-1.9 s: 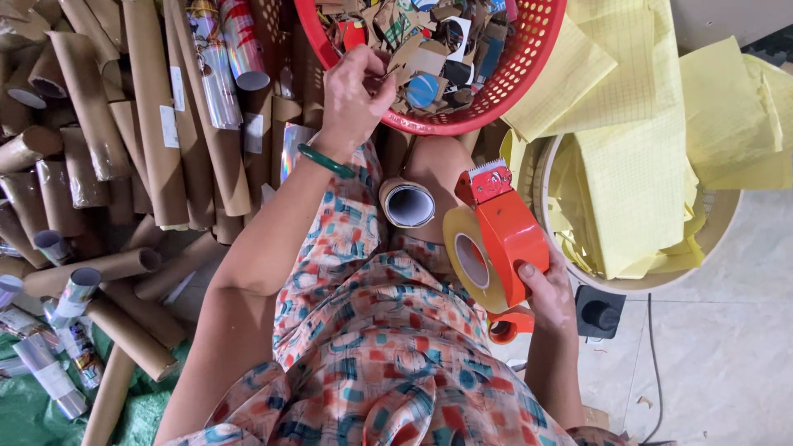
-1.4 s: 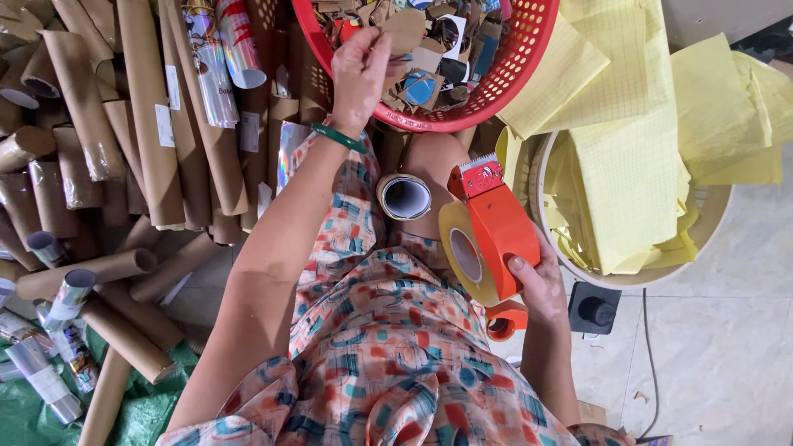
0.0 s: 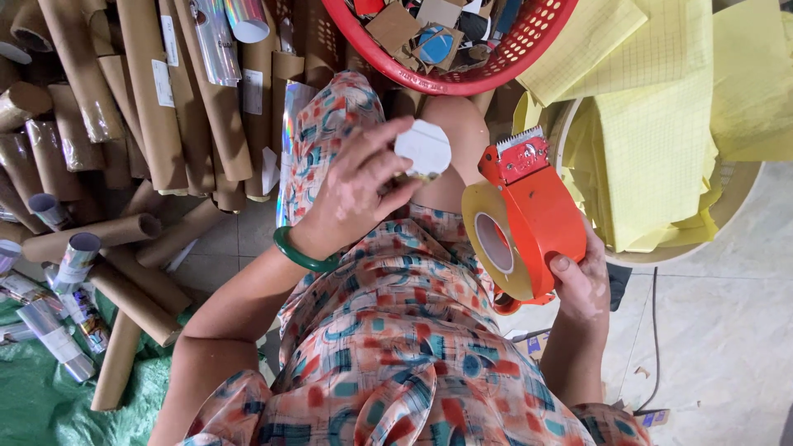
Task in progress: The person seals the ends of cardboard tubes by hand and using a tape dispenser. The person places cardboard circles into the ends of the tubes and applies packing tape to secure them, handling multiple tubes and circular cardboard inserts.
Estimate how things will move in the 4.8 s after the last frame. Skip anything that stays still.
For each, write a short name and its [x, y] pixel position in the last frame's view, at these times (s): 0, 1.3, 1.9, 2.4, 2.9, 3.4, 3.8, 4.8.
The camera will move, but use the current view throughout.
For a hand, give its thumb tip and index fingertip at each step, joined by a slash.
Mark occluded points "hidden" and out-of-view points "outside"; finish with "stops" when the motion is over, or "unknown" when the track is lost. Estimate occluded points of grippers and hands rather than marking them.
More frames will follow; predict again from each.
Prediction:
orange tape dispenser: [525, 223] [520, 224] [520, 225] [517, 228] [517, 232] [520, 254] [553, 251] [500, 202]
white and brown cardboard circle: [423, 149] [395, 236] [391, 221] [418, 150] [422, 151] [418, 141] [418, 141] [407, 135]
left hand: [419, 187]/[408, 161] [397, 218]/[419, 187] [395, 196]/[402, 149] [415, 122]/[407, 107] [422, 118]/[415, 104] [450, 177]/[461, 177] [379, 86]/[384, 93] [440, 149]/[405, 99]
right hand: [557, 258]/[557, 205] [551, 263]/[546, 203] [552, 259]/[548, 203] [551, 267]/[547, 205] [551, 281]/[547, 209] [555, 326]/[535, 226] [589, 306]/[568, 224] [480, 264]/[501, 173]

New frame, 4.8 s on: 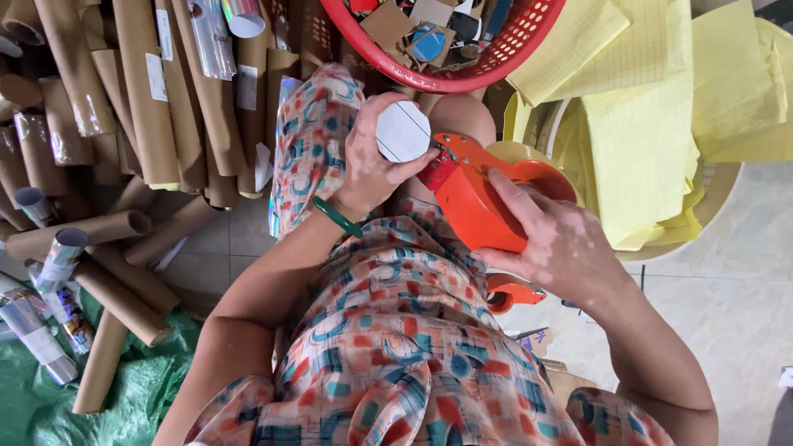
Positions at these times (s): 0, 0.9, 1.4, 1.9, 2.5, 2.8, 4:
orange tape dispenser: [496, 198] [527, 163] [506, 136] [527, 151] [513, 180] [507, 185] [525, 189]
cardboard tube with white label: [401, 151] [400, 136] [394, 123] [410, 145] [407, 126] [407, 126] [407, 140]
white and brown cardboard circle: [403, 131] [399, 111] [376, 80] [415, 128] [411, 116] [411, 116] [405, 92]
left hand: [436, 148]/[401, 98] [431, 136]/[392, 82] [413, 102]/[368, 55] [434, 161]/[443, 89] [432, 98]/[439, 59] [403, 61]/[409, 65] [432, 111]/[434, 67]
right hand: [477, 260]/[496, 169] [477, 234]/[494, 147] [469, 204]/[484, 120] [518, 199]/[538, 113] [547, 243]/[532, 146] [542, 252]/[534, 156] [528, 227]/[540, 157]

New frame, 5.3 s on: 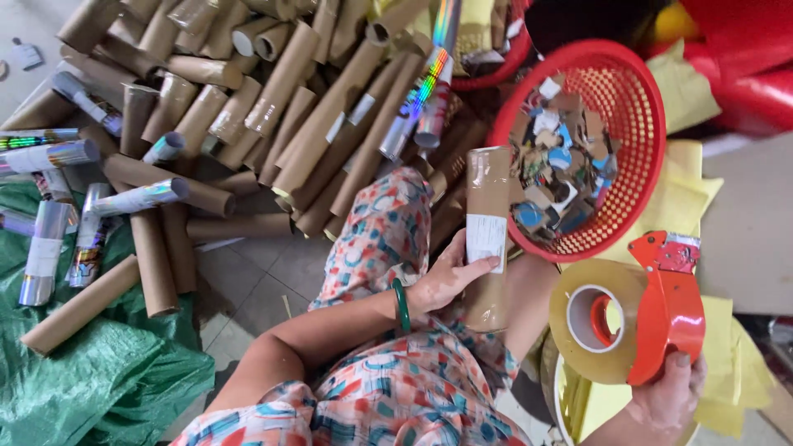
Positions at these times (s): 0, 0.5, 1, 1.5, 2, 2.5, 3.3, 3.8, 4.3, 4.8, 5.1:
orange tape dispenser: [632, 316] [627, 311] [539, 319] [516, 308] [472, 273] [466, 250] [466, 242] [466, 261] stops
cardboard tube with white label: [487, 238] outside hidden hidden hidden hidden hidden hidden hidden hidden hidden
long holographic roll with red print: [439, 74] [439, 74] [439, 74] [439, 74] [439, 74] [439, 74] [439, 74] [439, 74] [464, 97] [426, 190] [422, 176]
slim printed holographic roll: [406, 114] [406, 114] [406, 114] [406, 114] [406, 114] [406, 114] [406, 114] [406, 114] [424, 118] [397, 205] [367, 198]
holographic roll with white label: [514, 210] [514, 210] [514, 210] [514, 210] [514, 210] [514, 210] [426, 197] [421, 216] stops
left hand: [491, 257]/[488, 231] [476, 206]/[466, 159] [476, 193]/[480, 171] [480, 205]/[483, 187] [464, 205]/[468, 193] [461, 215]/[466, 202] [442, 185]/[440, 164] [412, 161]/[421, 137] [408, 170]/[402, 142] [394, 245]/[402, 208] [437, 179]/[451, 126]
right hand: [678, 356]/[674, 338] [673, 340]/[666, 325] [552, 337]/[570, 312] [540, 321]/[551, 297] [471, 293]/[504, 267] [442, 267]/[484, 242] [459, 213]/[478, 196] [445, 138]/[458, 130] [446, 173]/[454, 161] [422, 296]/[430, 283] [457, 192]/[471, 170]

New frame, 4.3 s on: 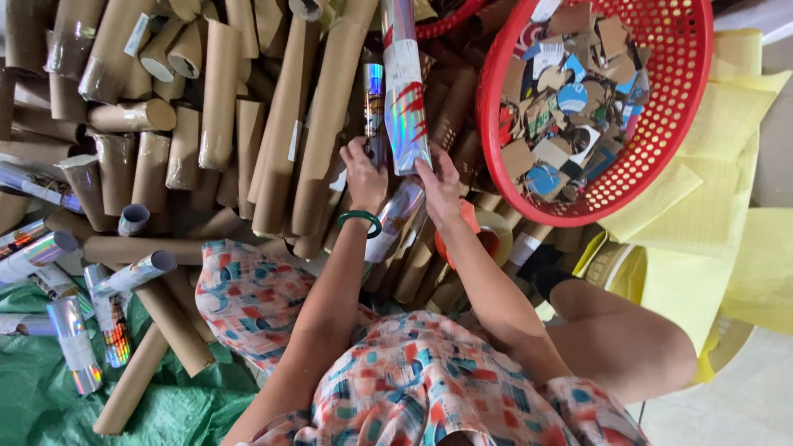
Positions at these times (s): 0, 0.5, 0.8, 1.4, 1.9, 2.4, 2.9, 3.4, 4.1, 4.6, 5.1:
long holographic roll with red print: [404, 84] [404, 182] [385, 183] [367, 184] stops
slim printed holographic roll: [373, 114] [377, 206] [342, 226] stops
red basket of cardboard circles: [444, 12] [444, 12] [444, 12] [444, 12] [444, 12] [444, 12] outside outside [695, 5] [645, 134] [696, 137]
short open cardboard tube: outside outside outside outside outside outside outside outside outside [641, 69] [661, 72]
crumpled yellow paper: outside outside outside outside outside outside outside outside [437, 1] [537, 106] [533, 109]
folded yellow paper sheets: hidden hidden hidden outside outside outside outside outside [700, 11] [677, 150] [728, 149]
left hand: [380, 167]/[364, 140] [390, 242]/[388, 203] [408, 172]/[405, 113] [374, 36]/outside [352, 26]/outside outside outside outside [550, 145]/[570, 123] [553, 204]/[562, 194] [580, 178]/[642, 157]
right hand: [417, 162]/[424, 143] [431, 286]/[437, 271] [431, 183]/[439, 156] [397, 51]/outside [399, 48]/outside outside [396, 3]/outside [396, 15]/outside [573, 150]/[580, 134] [563, 219]/[572, 214] [577, 218]/[618, 184]

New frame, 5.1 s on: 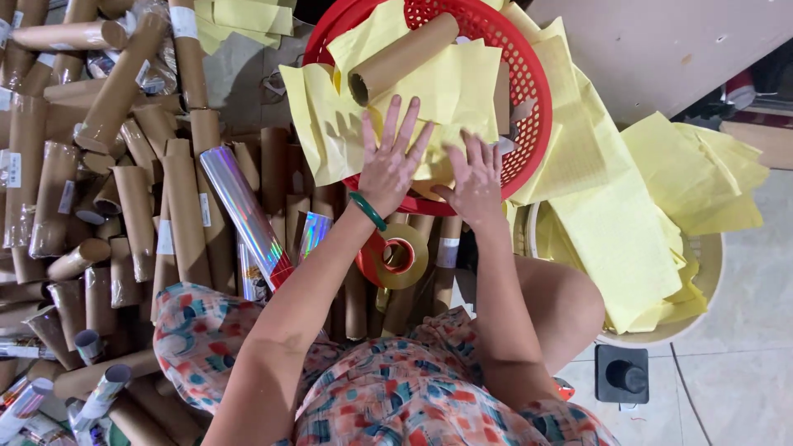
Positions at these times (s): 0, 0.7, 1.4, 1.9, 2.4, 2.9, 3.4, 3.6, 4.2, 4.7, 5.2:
short open cardboard tube: [403, 58] [420, 44] outside outside outside outside outside outside outside outside hidden
crumpled yellow paper: [328, 121] [326, 86] [165, 38] [196, 114] stops
folded yellow paper sheets: [452, 97] [452, 97] [452, 97] [425, 77] [437, 61] [245, 3] [279, 55] stops
square cardboard piece: [502, 97] [502, 97] [502, 97] [502, 97] [502, 97] [502, 97] [476, 95] [477, 93] [468, 96] [482, 77] [396, 81]
left hand: [407, 159]/[430, 123] [387, 149]/[393, 143] [320, 76]/[296, 13] [385, 143]/[385, 103] [434, 120]/[412, 73] [436, 115]/[428, 75] [398, 139]/[389, 105] [388, 131]/[381, 104] [398, 141]/[400, 123] [416, 143]/[412, 129] [405, 109]/[386, 94]
right hand: [435, 193]/[444, 151] [400, 68]/[381, 41] [373, 64]/outside [408, 169]/[421, 99] [424, 125]/[436, 100] [357, 79]/[379, 21] [446, 137]/[473, 100] [455, 131]/[485, 100] [432, 145]/[472, 110] [485, 120]/[489, 102] [431, 158]/[451, 118]

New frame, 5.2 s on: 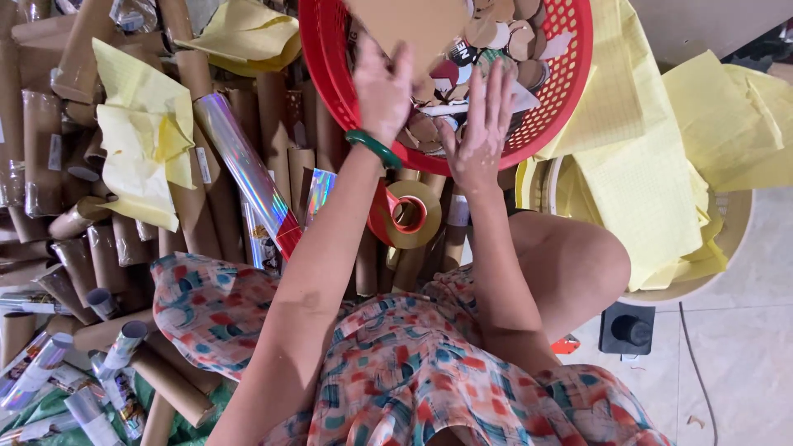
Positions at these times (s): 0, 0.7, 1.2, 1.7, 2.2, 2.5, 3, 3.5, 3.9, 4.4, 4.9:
long holographic roll with red print: [248, 176] [248, 176] [248, 176] [248, 176] [248, 176] [119, 251] [138, 228] [154, 217] [145, 228] [106, 253] [133, 231]
holographic roll with white label: [320, 195] [320, 195] [320, 195] [320, 195] [320, 195] [171, 287] [202, 283] [211, 269] [215, 232] [129, 234] [113, 231]
left hand: [414, 53]/[390, 30] [383, 194]/[380, 165] [343, 240]/[330, 213] [322, 243]/[317, 218] [292, 249]/[271, 229] [276, 256]/[228, 251] [284, 253]/[241, 241] [285, 255]/[254, 233] [292, 253]/[255, 220] [256, 231]/[231, 214] [269, 239]/[259, 231]
right hand: [443, 119]/[472, 72] [389, 181]/[416, 150] [348, 241]/[356, 205] [331, 247]/[336, 214] [293, 247]/[291, 213] [278, 238]/[297, 200] [289, 213]/[299, 191] [300, 217]/[307, 210] [300, 188]/[299, 179] [290, 261]/[295, 214] [260, 226]/[262, 184]

